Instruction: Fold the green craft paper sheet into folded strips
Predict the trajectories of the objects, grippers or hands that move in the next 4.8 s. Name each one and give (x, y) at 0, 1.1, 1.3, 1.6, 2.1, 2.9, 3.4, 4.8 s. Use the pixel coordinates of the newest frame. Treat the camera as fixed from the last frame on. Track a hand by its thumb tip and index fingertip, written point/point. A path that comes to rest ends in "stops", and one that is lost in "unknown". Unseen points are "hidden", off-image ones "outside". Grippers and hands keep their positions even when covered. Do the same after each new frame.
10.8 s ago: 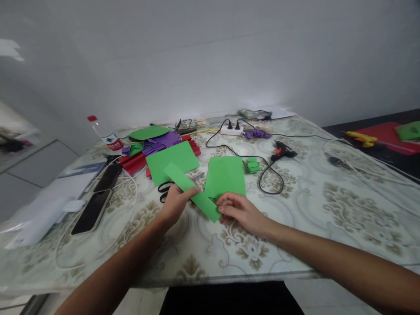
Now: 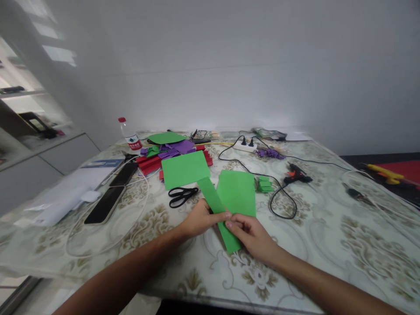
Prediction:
long green paper strip: (219, 212) (234, 257) (234, 259) (236, 258) (217, 218) (235, 245) (211, 208) (228, 268)
left hand: (233, 216)/(228, 216) (222, 199)/(217, 205) (222, 199)/(219, 208) (226, 210)/(220, 215) (205, 183)/(202, 189) (227, 209)/(221, 211) (204, 180)/(201, 182) (229, 215)/(229, 207)
right hand: (225, 223)/(229, 233) (225, 222)/(233, 235) (225, 222)/(234, 235) (225, 222)/(230, 233) (226, 224)/(230, 235) (228, 221)/(231, 225) (227, 223)/(232, 226) (225, 227)/(230, 217)

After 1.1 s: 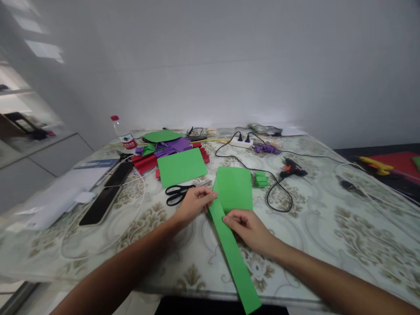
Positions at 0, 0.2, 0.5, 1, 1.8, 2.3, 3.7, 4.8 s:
long green paper strip: (232, 251) (232, 253) (234, 252) (214, 214) (232, 240) (208, 204) (226, 262) (226, 252)
left hand: (219, 195)/(214, 202) (218, 195)/(216, 204) (223, 206)/(217, 211) (201, 180)/(198, 186) (224, 204)/(218, 207) (201, 177)/(197, 179) (226, 211)/(226, 203) (223, 203)/(224, 200)
right hand: (222, 217)/(230, 230) (223, 218)/(231, 230) (222, 218)/(228, 228) (223, 220)/(228, 230) (225, 217)/(229, 221) (224, 218)/(230, 222) (222, 223)/(227, 213) (227, 212)/(229, 211)

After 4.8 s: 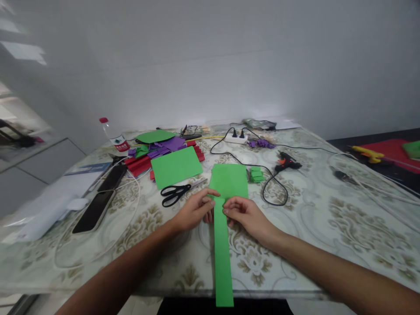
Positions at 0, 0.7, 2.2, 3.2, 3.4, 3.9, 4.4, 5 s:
long green paper strip: (222, 250) (222, 250) (208, 249) (196, 232) (196, 231) (195, 231) (195, 231) (196, 235)
left hand: (218, 202)/(219, 198) (218, 202)/(218, 199) (223, 208)/(222, 209) (224, 215)/(218, 219) (224, 215)/(217, 221) (224, 214)/(219, 223) (222, 208)/(216, 223) (224, 217)/(220, 233)
right hand: (222, 210)/(224, 209) (223, 208)/(225, 207) (226, 203)/(225, 202) (227, 204)/(225, 203) (228, 200)/(225, 204) (223, 206)/(224, 206) (219, 218)/(220, 207) (219, 221)/(222, 215)

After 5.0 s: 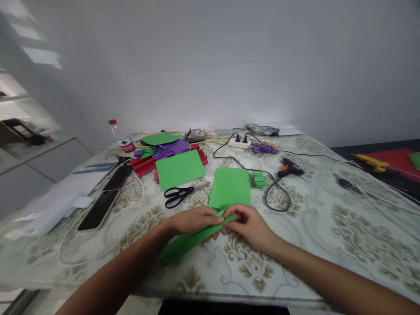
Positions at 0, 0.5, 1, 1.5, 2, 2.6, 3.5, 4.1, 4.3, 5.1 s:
long green paper strip: (199, 236) (199, 236) (199, 238) (200, 238) (200, 237) (201, 235) (203, 233) (203, 240) (202, 241) (206, 243)
left hand: (227, 220)/(222, 236) (227, 221)/(223, 237) (229, 222)/(225, 242) (230, 224)/(225, 241) (230, 227)/(223, 235) (229, 219)/(224, 228) (228, 215)/(223, 223) (227, 210)/(224, 220) (228, 211)/(225, 219) (229, 212)/(222, 221)
right hand: (222, 223)/(225, 218) (222, 221)/(222, 219) (221, 227)/(222, 223) (223, 222)/(222, 221) (227, 213)/(225, 216) (225, 212)/(226, 210) (227, 209)/(231, 203) (228, 207)/(231, 203) (229, 206)/(231, 202) (229, 206)/(226, 203)

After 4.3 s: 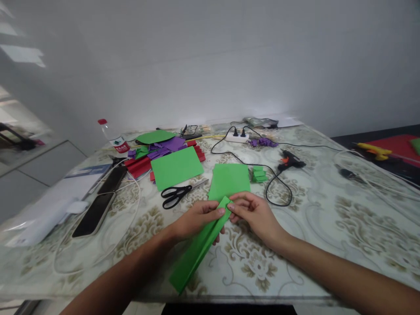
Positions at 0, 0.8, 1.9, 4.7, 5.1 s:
long green paper strip: (201, 243) (206, 245) (192, 205) (219, 217) (208, 243)
left hand: (227, 210)/(225, 218) (228, 212)/(222, 221) (208, 166)/(213, 177) (225, 207)/(218, 214) (226, 210)/(222, 218)
right hand: (229, 205)/(230, 200) (228, 205)/(225, 201) (215, 165)/(214, 157) (225, 211)/(224, 212) (226, 214)/(226, 211)

